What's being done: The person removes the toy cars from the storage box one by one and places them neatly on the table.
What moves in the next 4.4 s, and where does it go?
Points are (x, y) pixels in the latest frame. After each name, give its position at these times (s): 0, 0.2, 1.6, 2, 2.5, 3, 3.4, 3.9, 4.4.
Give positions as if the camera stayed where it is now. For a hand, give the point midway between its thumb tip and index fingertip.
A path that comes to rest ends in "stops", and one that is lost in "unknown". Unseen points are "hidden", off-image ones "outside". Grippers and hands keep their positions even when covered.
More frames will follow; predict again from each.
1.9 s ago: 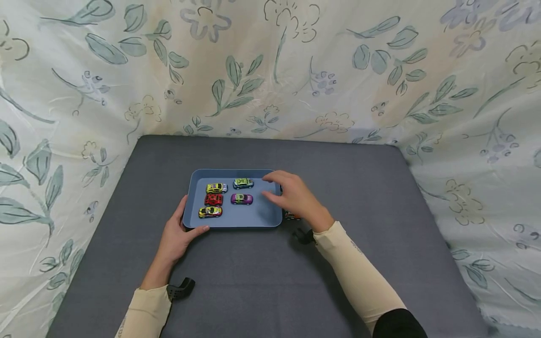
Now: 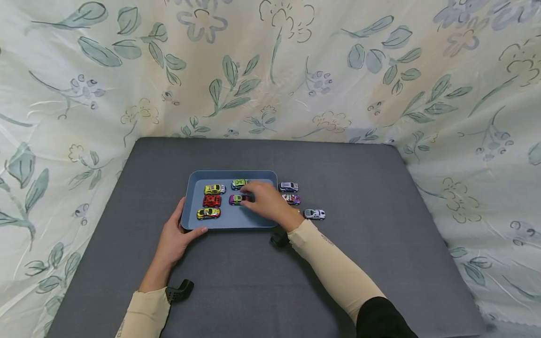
purple and green toy car: (240, 200) (240, 200) (257, 194) (280, 188) (291, 188) (299, 188) (305, 190) (311, 193) (313, 198)
right hand: (241, 198) (241, 200) (260, 195) (283, 188) (297, 189) (303, 190) (309, 191) (314, 195) (316, 197)

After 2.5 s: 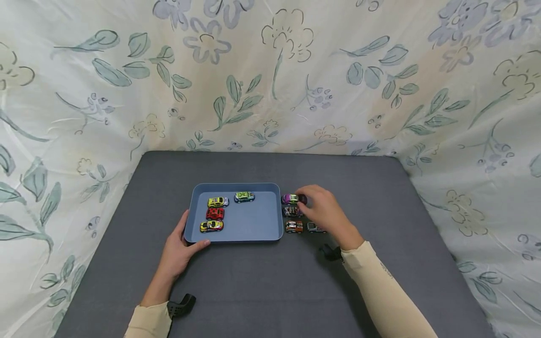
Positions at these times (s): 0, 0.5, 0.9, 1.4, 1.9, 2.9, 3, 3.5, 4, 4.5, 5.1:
purple and green toy car: (292, 199) (301, 199) (307, 201) (312, 205) (315, 209) stops
right hand: (298, 200) (305, 201) (310, 202) (316, 206) (318, 208) (318, 211) (318, 211) (317, 209) (307, 203) (293, 195) (275, 188)

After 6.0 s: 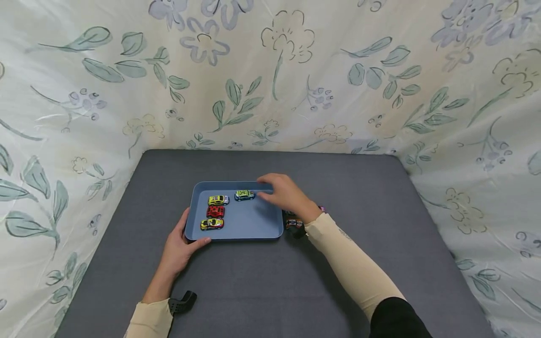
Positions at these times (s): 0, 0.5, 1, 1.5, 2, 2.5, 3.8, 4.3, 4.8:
lime green toy car: (245, 194) (245, 194) (245, 194) (245, 194) (245, 193) (247, 195) (255, 190) (265, 188) (276, 187)
right hand: (259, 189) (252, 188) (247, 188) (244, 190) (246, 193) (247, 197) (258, 191) (268, 189) (280, 189)

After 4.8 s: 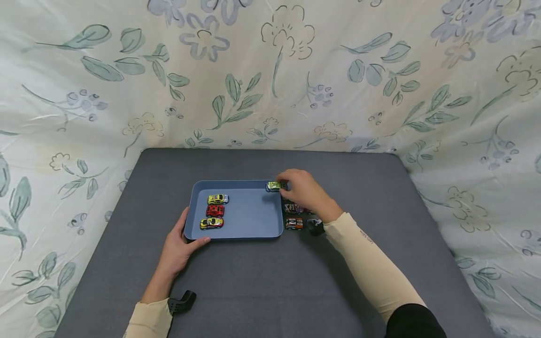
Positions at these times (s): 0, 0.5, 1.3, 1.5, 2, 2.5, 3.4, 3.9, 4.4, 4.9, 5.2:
lime green toy car: (276, 186) (288, 186) (304, 188) (308, 188) (313, 193) stops
right hand: (279, 188) (291, 187) (309, 189) (312, 189) (316, 193) (317, 195) (316, 196) (316, 194) (304, 185) (276, 191) (259, 194)

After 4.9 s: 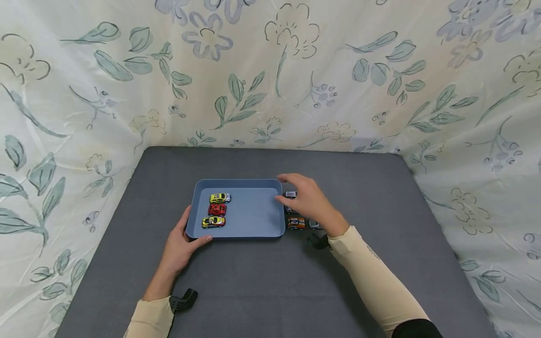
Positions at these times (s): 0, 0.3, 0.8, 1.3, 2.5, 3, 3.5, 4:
yellow and black toy car: (214, 222) (214, 222) (214, 222) (214, 222) (214, 222) (215, 221) (227, 222) (240, 221)
right hand: (278, 190) (261, 192) (239, 200) (228, 209) (214, 224) (215, 224) (229, 224) (239, 221)

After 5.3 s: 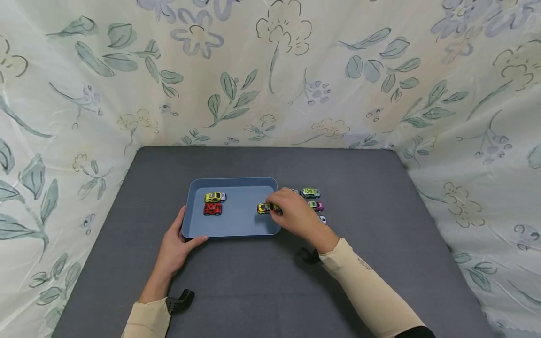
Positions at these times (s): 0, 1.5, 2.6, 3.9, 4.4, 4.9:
yellow and black toy car: (269, 207) (322, 209) (337, 217) (340, 223) hidden hidden
right hand: (270, 210) (327, 211) (341, 219) (343, 220) (322, 210) (297, 202)

